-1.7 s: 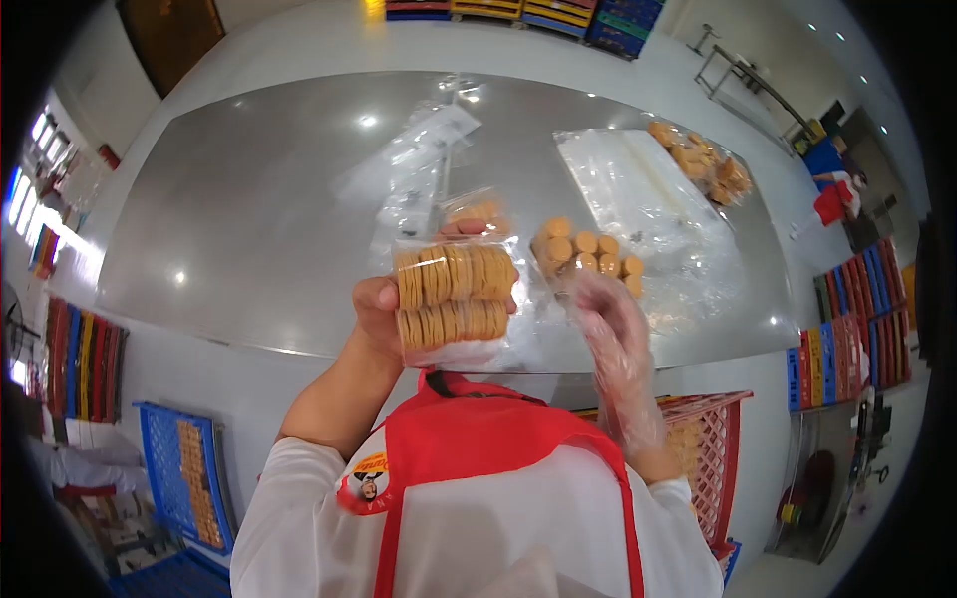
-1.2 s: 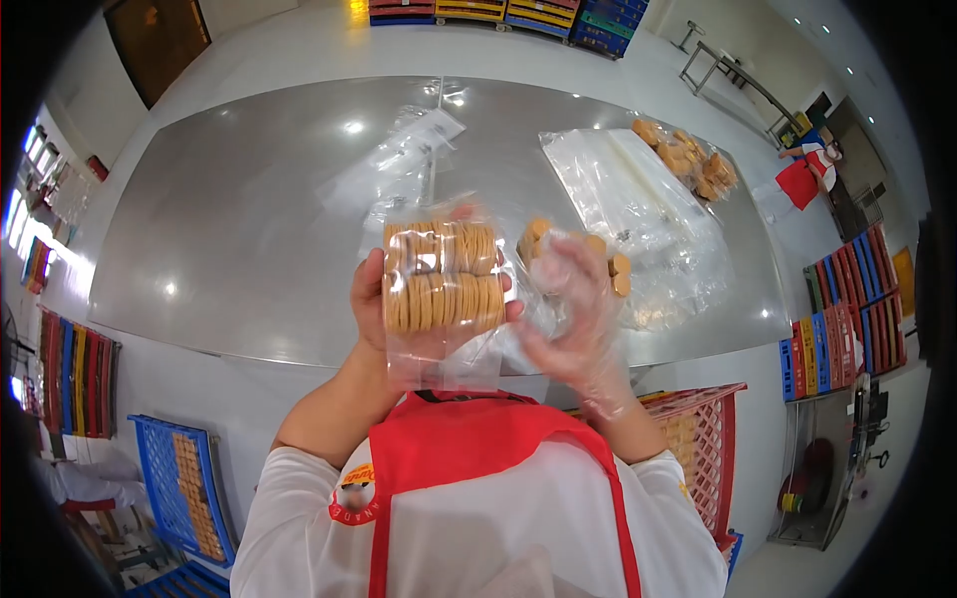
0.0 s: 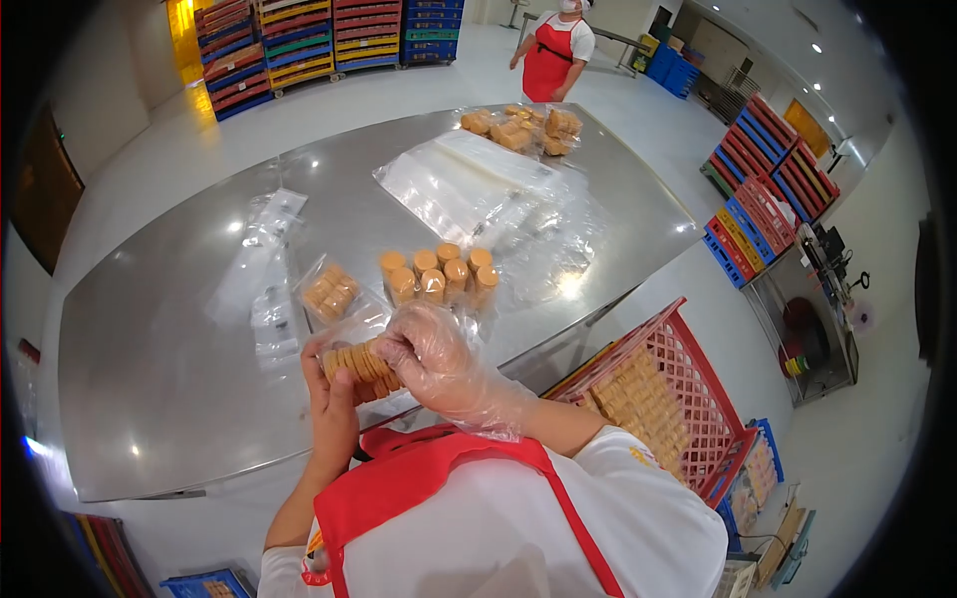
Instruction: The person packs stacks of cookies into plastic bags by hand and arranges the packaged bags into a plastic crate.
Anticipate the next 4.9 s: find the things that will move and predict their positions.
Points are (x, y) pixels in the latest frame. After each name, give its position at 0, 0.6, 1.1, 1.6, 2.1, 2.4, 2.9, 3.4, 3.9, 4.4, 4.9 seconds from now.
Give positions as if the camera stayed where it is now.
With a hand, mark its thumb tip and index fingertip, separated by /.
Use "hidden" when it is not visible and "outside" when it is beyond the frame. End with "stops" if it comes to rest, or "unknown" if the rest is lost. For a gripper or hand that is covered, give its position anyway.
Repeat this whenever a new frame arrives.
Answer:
small clear pack of round cookies: (363, 371) (372, 358) (361, 399) (417, 428) (454, 495) (466, 479) (469, 447) (469, 431) (403, 465) (347, 482) (335, 467)
left hand: (344, 365)/(330, 338) (343, 363)/(338, 360) (335, 383)/(336, 377) (380, 417)/(378, 417) (421, 500)/(406, 487) (439, 490)/(424, 479) (436, 439)/(430, 434) (430, 428)/(433, 422) (355, 464)/(346, 459) (306, 473)/(321, 466) (347, 497)/(320, 465)
right hand: (383, 346)/(398, 342) (395, 339)/(402, 334) (374, 380)/(382, 364) (396, 393)/(388, 395) (414, 486)/(410, 485) (428, 465)/(427, 466) (432, 426)/(437, 432) (439, 410)/(442, 413) (373, 430)/(372, 431) (337, 443)/(333, 451) (345, 470)/(333, 440)

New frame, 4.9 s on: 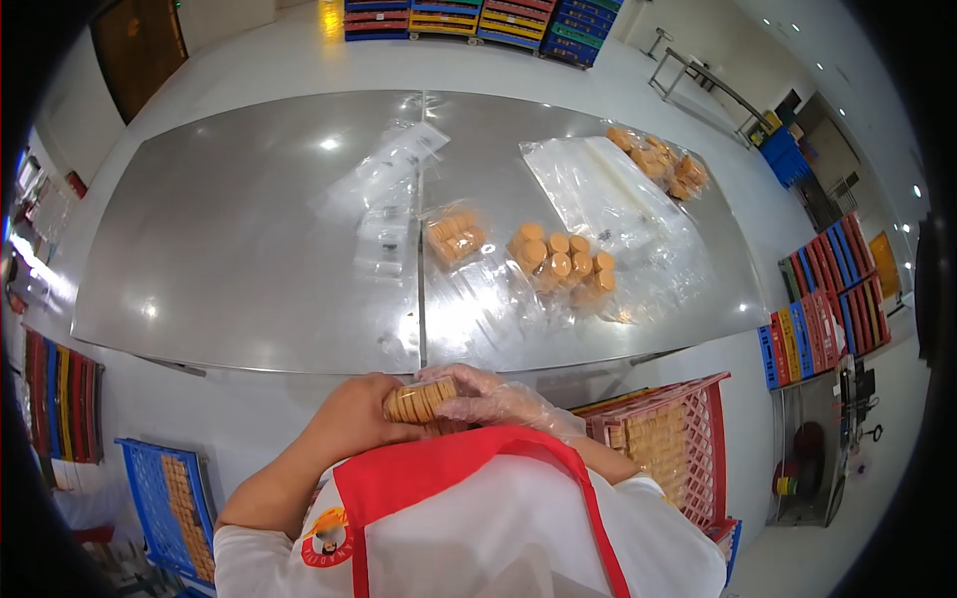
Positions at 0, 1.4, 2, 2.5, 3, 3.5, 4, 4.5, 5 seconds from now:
small clear pack of round cookies: (422, 402) (638, 327) (656, 313) (632, 332) (609, 298) (553, 303) (505, 308) (465, 304) (464, 287)
long clear plastic bag holding cookie packs: (470, 263) (470, 263) (470, 263) (465, 255) (477, 305) (469, 283) (471, 295) (476, 314) (479, 306)
left hand: (421, 436)/(401, 396) (530, 326)/(541, 310) (610, 373)/(616, 350) (515, 323)/(521, 303) (527, 278)/(551, 258) (533, 346)/(546, 308) (528, 358)/(551, 302) (553, 383)/(561, 325) (543, 391)/(561, 340)
right hand: (442, 408)/(427, 375) (657, 335)/(636, 293) (668, 334)/(652, 280) (635, 347)/(639, 306) (584, 331)/(635, 283) (537, 328)/(526, 313) (534, 322)/(520, 301) (491, 304)/(477, 302) (501, 290)/(493, 297)

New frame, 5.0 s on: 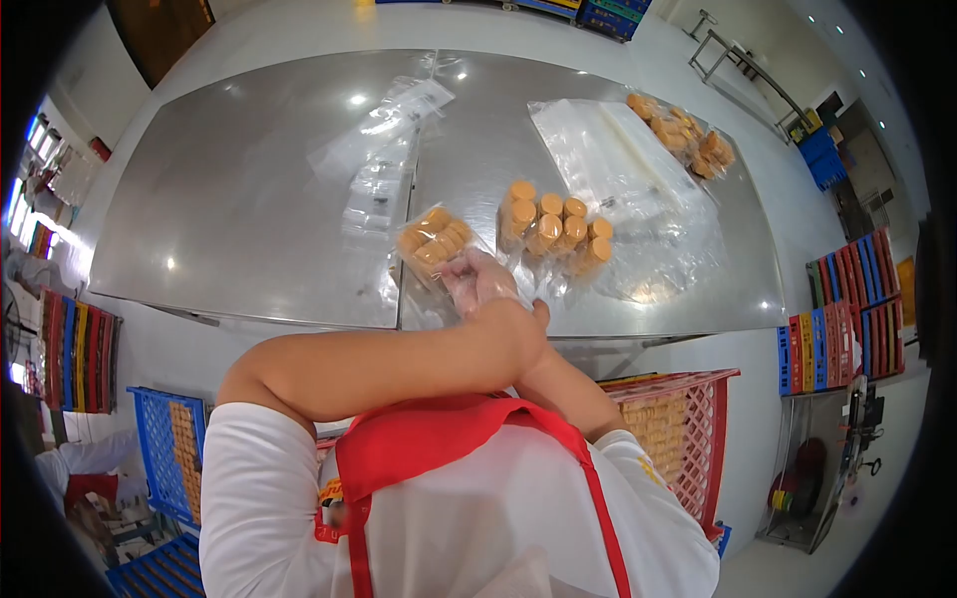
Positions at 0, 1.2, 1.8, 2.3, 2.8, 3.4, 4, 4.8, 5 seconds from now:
small clear pack of round cookies: (435, 242) (446, 195) (447, 172) stops
small clear pack of round cookies: (519, 212) (519, 212) (524, 217) (521, 217) (551, 239) (504, 311) (501, 292) (485, 368) (481, 375)
long clear plastic bag holding cookie packs: (449, 263) (447, 218) (457, 201) stops
left hand: (505, 361)/(533, 308) (442, 232)/(421, 209) (514, 224)/(532, 198) (516, 214)/(540, 203) (557, 193)/(554, 179) (485, 238)/(500, 232) (456, 204)/(466, 212) (466, 319)/(465, 326) (466, 312)/(460, 326)
right hand: (476, 249)/(467, 255) (438, 225)/(428, 219) (511, 346)/(513, 343) (594, 383)/(587, 384) (634, 311)/(634, 266) (558, 223)/(540, 233) (548, 228)/(548, 244) (506, 308)/(500, 317) (506, 316)/(501, 325)

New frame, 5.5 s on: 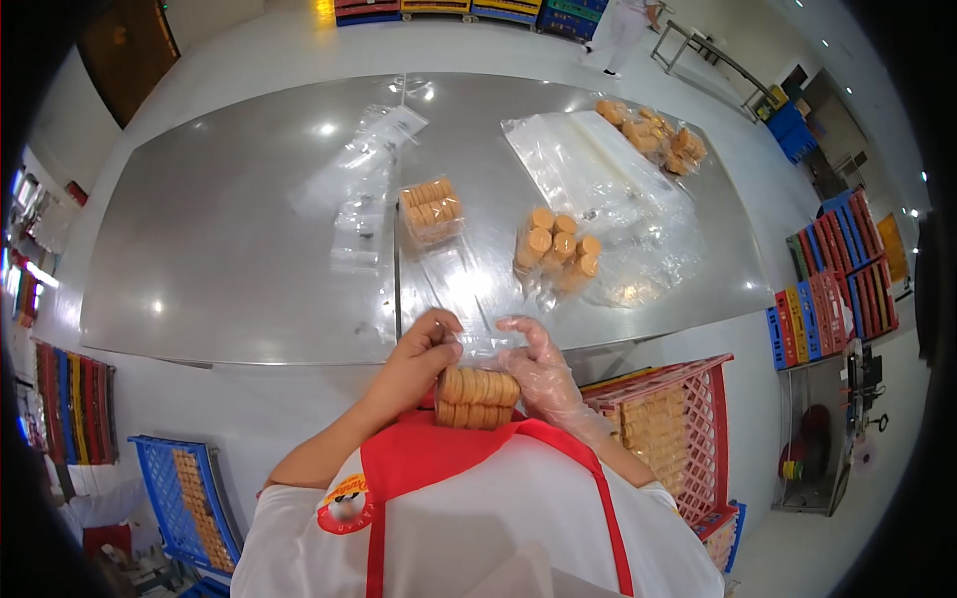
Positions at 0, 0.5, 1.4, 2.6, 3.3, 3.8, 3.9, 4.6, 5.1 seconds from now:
small clear pack of round cookies: (431, 205) (431, 205) (431, 205) (431, 205) (431, 205) (431, 205) (435, 205) (432, 231) (445, 257)
small clear pack of round cookies: (477, 398) (470, 400) (533, 332) (562, 342) (599, 340) (606, 321) (606, 305) (561, 302) (490, 293)
long clear plastic bag holding cookie packs: (443, 248) (443, 248) (443, 248) (443, 248) (443, 248) (463, 243) (468, 241) (462, 268) (482, 286)
left hand: (455, 349)/(458, 345) (444, 370)/(454, 369) (502, 312)/(517, 333) unknown
right hand: (501, 354)/(494, 331) (488, 375)/(475, 368) (572, 315)/(545, 267) (583, 330)/(571, 301) (608, 344)/(613, 300) (601, 334)/(618, 280) (591, 321)/(622, 263) (524, 307)/(544, 259) (520, 288)/(503, 272)

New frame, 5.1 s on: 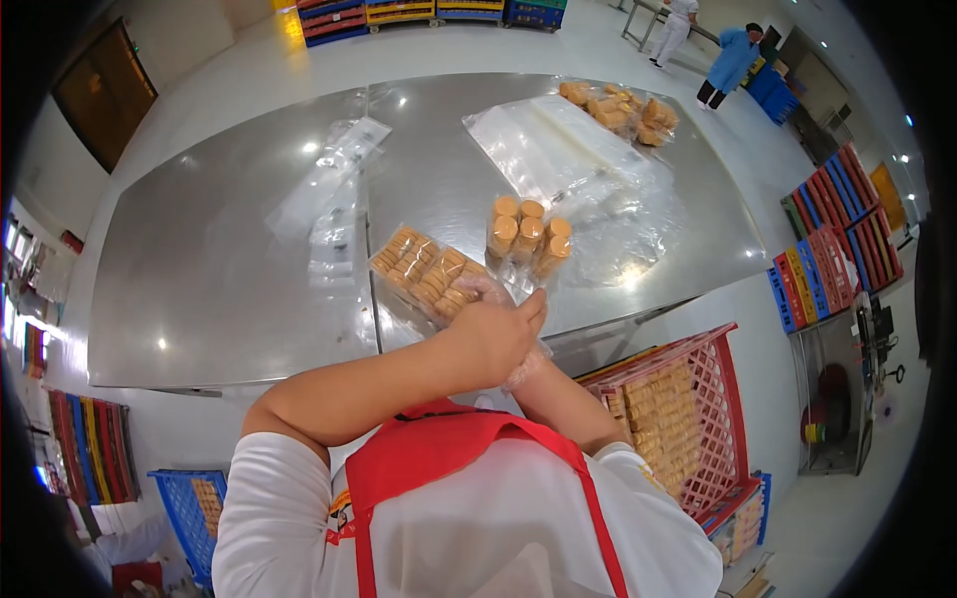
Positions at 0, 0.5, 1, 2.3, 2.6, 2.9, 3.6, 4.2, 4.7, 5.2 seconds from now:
small clear pack of round cookies: (404, 256) (424, 218) (435, 188) stops
small clear pack of round cookies: (447, 284) (457, 247) (436, 229) (437, 240) stops
small clear pack of round cookies: (502, 227) (502, 227) (502, 227) (481, 314) (459, 326) (452, 365) (455, 395) (481, 320) (530, 310) (493, 349)
long clear plastic bag holding cookie packs: (434, 278) (459, 253) (439, 239) (435, 233) (435, 233) (435, 233) (435, 233) (435, 233) (435, 233) (443, 231)
left hand: (505, 349)/(531, 308) (497, 312)/(499, 294) (443, 306)/(439, 296) (473, 285)/(472, 262) (433, 281)/(437, 278) (423, 324)/(426, 325) (436, 382)/(448, 371) (441, 289)/(447, 259) (488, 361)/(497, 301) (442, 306)/(444, 294)
right hand: (482, 276)/(467, 264) (444, 264)/(452, 230) (421, 257)/(417, 218) (520, 260)/(494, 263) (484, 276)/(473, 278) (458, 318)/(453, 320) (479, 376)/(460, 369) (474, 347)/(461, 292) (545, 349)/(519, 262) (507, 365)/(485, 337)

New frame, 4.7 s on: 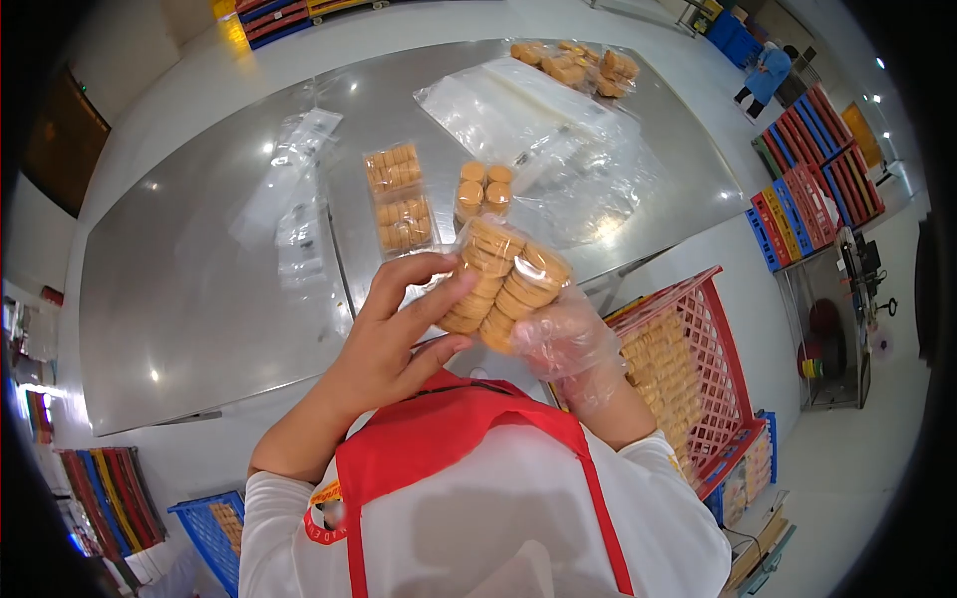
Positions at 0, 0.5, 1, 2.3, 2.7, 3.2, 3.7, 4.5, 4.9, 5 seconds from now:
small clear pack of round cookies: (393, 169) (393, 169) (388, 173) (361, 223) (352, 225) (346, 206) (406, 281) (217, 272) (170, 270) (169, 268)
small clear pack of round cookies: (501, 284) (474, 326) (462, 278) (411, 256) (398, 255) (400, 232) (403, 204) (211, 241) (202, 287) (201, 286)
long clear plastic bag holding cookie packs: (402, 214) (403, 212) (409, 207) (398, 246) (386, 248) (362, 223) (385, 229) (185, 259) (177, 288) (174, 284)
left hand: (465, 344)/(463, 279) (415, 289)/(415, 277) (421, 276)/(439, 245) (481, 303)/(510, 279) (460, 309)/(458, 280) (401, 249)/(409, 231) (348, 239)/(318, 148) (232, 268)/(184, 226) (194, 302)/(166, 280) (186, 309)/(170, 281)
right hand: (522, 325)/(484, 234) (490, 340)/(464, 314) (457, 292)/(452, 260) (466, 242)/(446, 236) (452, 242)/(434, 236) (395, 256)/(390, 252) (284, 134)/(313, 111) (202, 268)/(196, 259) (272, 347)/(266, 339) (313, 332)/(309, 327)

